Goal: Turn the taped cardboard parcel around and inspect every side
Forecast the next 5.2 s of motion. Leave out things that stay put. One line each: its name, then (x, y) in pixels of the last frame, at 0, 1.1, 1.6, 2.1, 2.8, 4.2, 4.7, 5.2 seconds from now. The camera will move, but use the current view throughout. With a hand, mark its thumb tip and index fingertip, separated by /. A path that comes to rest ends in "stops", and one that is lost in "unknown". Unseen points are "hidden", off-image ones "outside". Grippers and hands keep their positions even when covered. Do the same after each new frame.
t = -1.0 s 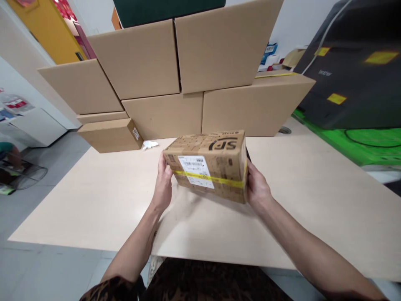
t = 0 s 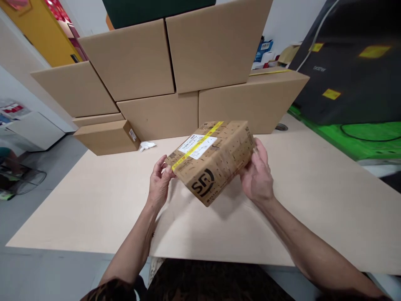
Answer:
cardboard parcel with yellow tape: (210, 159) (186, 165) (193, 170) (200, 174) (205, 155) (197, 148) (204, 151) (202, 159)
left hand: (170, 165)/(166, 157) (159, 160)/(172, 161) unknown
right hand: (252, 150)/(251, 136) (216, 163)/(216, 177) unknown

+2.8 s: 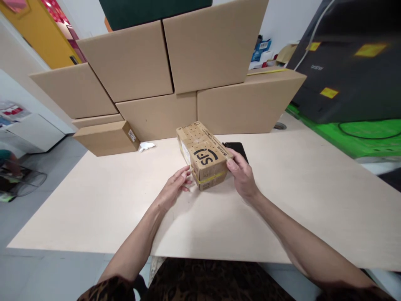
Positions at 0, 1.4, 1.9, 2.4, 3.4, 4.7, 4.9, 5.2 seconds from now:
cardboard parcel with yellow tape: (204, 156) (196, 148) (203, 151) (201, 159) (202, 164) (197, 154) (207, 159) (207, 149)
left hand: (185, 171)/(187, 166) (160, 153)/(157, 141) (163, 158)/(168, 145) unknown
right hand: (226, 161)/(223, 148) (228, 150)/(224, 161) (240, 143)/(227, 153) (236, 151)/(231, 163) (248, 148)/(228, 149) (240, 153)/(241, 169) (244, 145)/(242, 165) (241, 142)/(240, 158)

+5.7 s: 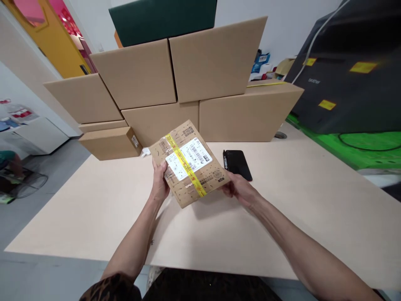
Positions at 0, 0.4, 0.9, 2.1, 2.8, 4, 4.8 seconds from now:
cardboard parcel with yellow tape: (189, 163) (191, 169) (210, 168) (204, 160) (203, 170) (203, 169) (199, 177)
left hand: (168, 160)/(163, 150) (170, 158)/(172, 152) (175, 160)/(180, 156) (185, 186)/(164, 144) (154, 155)/(170, 150) (180, 172)/(172, 148) (163, 154)/(175, 156)
right hand: (219, 167)/(222, 181) (225, 165)/(218, 163) (227, 163)/(217, 163) (249, 151)/(233, 152) (246, 161)/(234, 152) (231, 174)/(232, 152) (207, 207)/(215, 201)

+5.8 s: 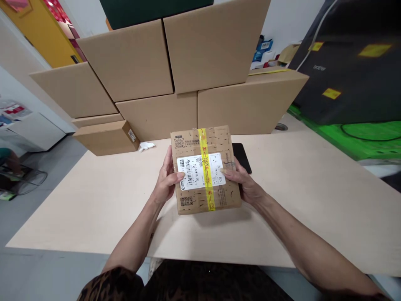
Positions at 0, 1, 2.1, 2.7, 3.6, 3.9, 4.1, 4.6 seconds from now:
cardboard parcel with yellow tape: (205, 170) (221, 154) (203, 163) (198, 159) (203, 158) (200, 156) (202, 158) (198, 155)
left hand: (184, 173)/(175, 144) (193, 176)/(180, 148) (177, 162)/(175, 147) (172, 156)/(169, 147) (161, 151)/(173, 150) (160, 152)/(171, 147) (165, 153)/(169, 146) (155, 152)/(166, 143)
right hand: (221, 172)/(216, 153) (233, 163)/(234, 144) (234, 151)/(225, 151) (238, 151)/(230, 149) (250, 149)/(241, 144) (246, 149)/(237, 145) stops

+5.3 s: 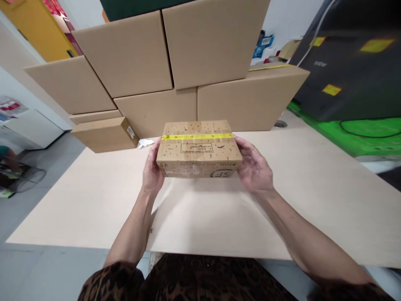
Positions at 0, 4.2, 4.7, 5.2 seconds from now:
cardboard parcel with yellow tape: (199, 150) (200, 150) (207, 157) (205, 160)
left hand: (155, 148)/(165, 141) (163, 159)/(183, 152) (171, 163)/(184, 147) (165, 161)/(184, 143)

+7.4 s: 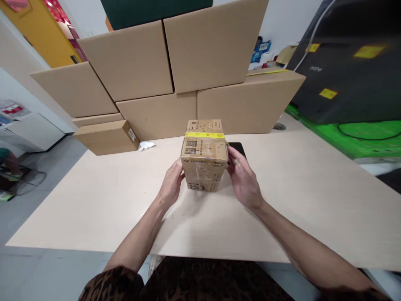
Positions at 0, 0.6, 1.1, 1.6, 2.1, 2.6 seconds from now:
cardboard parcel with yellow tape: (204, 155) (199, 156) (219, 170) (207, 170) (199, 162) (203, 154)
left hand: (184, 159)/(192, 154) (169, 159)/(181, 146) (194, 175)/(191, 150) (177, 165)/(200, 155) (170, 159)/(174, 142) (166, 156)/(178, 149)

